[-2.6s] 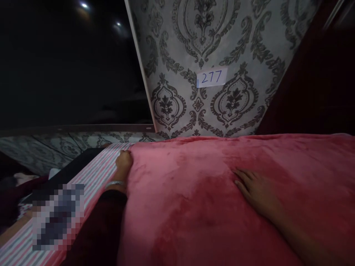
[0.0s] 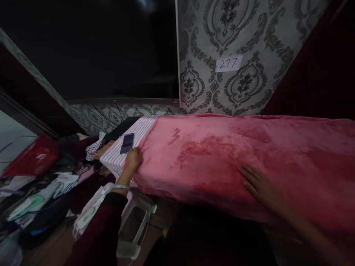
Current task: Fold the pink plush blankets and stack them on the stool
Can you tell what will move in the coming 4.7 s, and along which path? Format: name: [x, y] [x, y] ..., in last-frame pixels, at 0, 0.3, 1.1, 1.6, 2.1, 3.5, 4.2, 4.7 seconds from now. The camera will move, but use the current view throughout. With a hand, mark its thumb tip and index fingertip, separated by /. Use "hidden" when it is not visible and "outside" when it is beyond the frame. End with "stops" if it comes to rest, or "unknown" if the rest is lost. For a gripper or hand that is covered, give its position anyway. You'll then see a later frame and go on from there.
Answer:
pink plush blanket: [244, 163] [245, 162] [244, 165] [251, 169] [246, 165] [234, 167] [237, 168] [256, 171]
left hand: [140, 153]/[139, 149] [140, 151]/[138, 151] [145, 154]/[144, 151] [145, 155]/[144, 151] [138, 142]/[136, 138] [136, 145]/[135, 144] [132, 150]/[131, 150] [127, 145]/[125, 144]
right hand: [242, 182]/[236, 170] [263, 185]/[258, 174] [234, 168]/[230, 164] [223, 167]/[220, 160] [219, 169]/[217, 159] [221, 153]/[219, 156] [220, 155]/[217, 156] [230, 157]/[224, 157]

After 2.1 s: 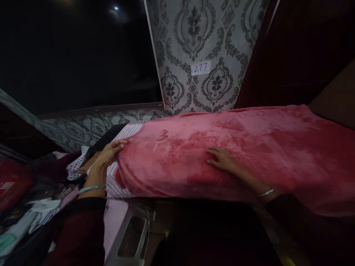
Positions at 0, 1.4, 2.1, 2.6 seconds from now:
pink plush blanket: [227, 151] [219, 155] [221, 156] [235, 155]
left hand: [128, 147]/[126, 144] [126, 150]/[125, 150] [122, 156]/[122, 156] [117, 152]/[115, 151]
right hand: [207, 161]/[205, 152] [207, 146]/[206, 149] [206, 147]/[204, 149] [215, 148]/[210, 148]

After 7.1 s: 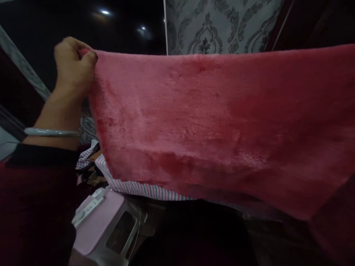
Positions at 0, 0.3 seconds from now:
pink plush blanket: [239, 129] [222, 161]
left hand: [93, 57]/[94, 52] [129, 103]/[130, 105]

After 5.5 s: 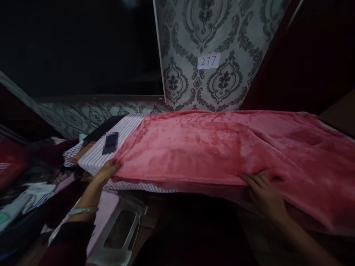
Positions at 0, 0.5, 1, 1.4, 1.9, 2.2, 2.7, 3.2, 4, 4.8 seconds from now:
pink plush blanket: [236, 151] [225, 154] [205, 150] [176, 149] [161, 148] [167, 147] [166, 148] [191, 143] [224, 157] [216, 135]

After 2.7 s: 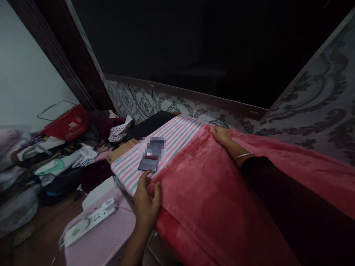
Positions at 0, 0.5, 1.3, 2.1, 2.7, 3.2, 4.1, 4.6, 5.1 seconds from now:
pink plush blanket: [239, 203] outside hidden hidden [354, 235] outside outside outside hidden
left hand: [156, 182]/[149, 171] [158, 178]/[150, 167] [165, 176]/[157, 165] outside/[334, 228] [339, 261]/[328, 233] [331, 253]/[312, 219] outside unknown
right hand: [210, 131]/[211, 129] [228, 179]/[226, 163] outside unknown

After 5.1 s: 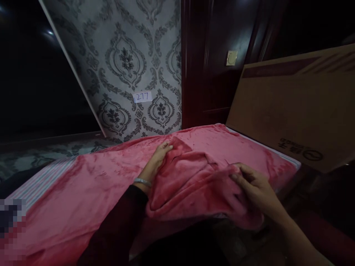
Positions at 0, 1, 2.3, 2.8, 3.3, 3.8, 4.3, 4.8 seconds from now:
pink plush blanket: [158, 181] [158, 178] [165, 165] [167, 165] [186, 159] [199, 154] [220, 154] [214, 159]
left hand: [174, 149]/[173, 145] [162, 177]/[163, 173] [198, 204]/[203, 189] [194, 192]/[203, 190] [214, 160]/[214, 165] [240, 136]/[236, 138] [237, 114]/[237, 113] [224, 125]/[221, 125]
right hand: [230, 173]/[228, 176] [232, 104]/[231, 105] unknown

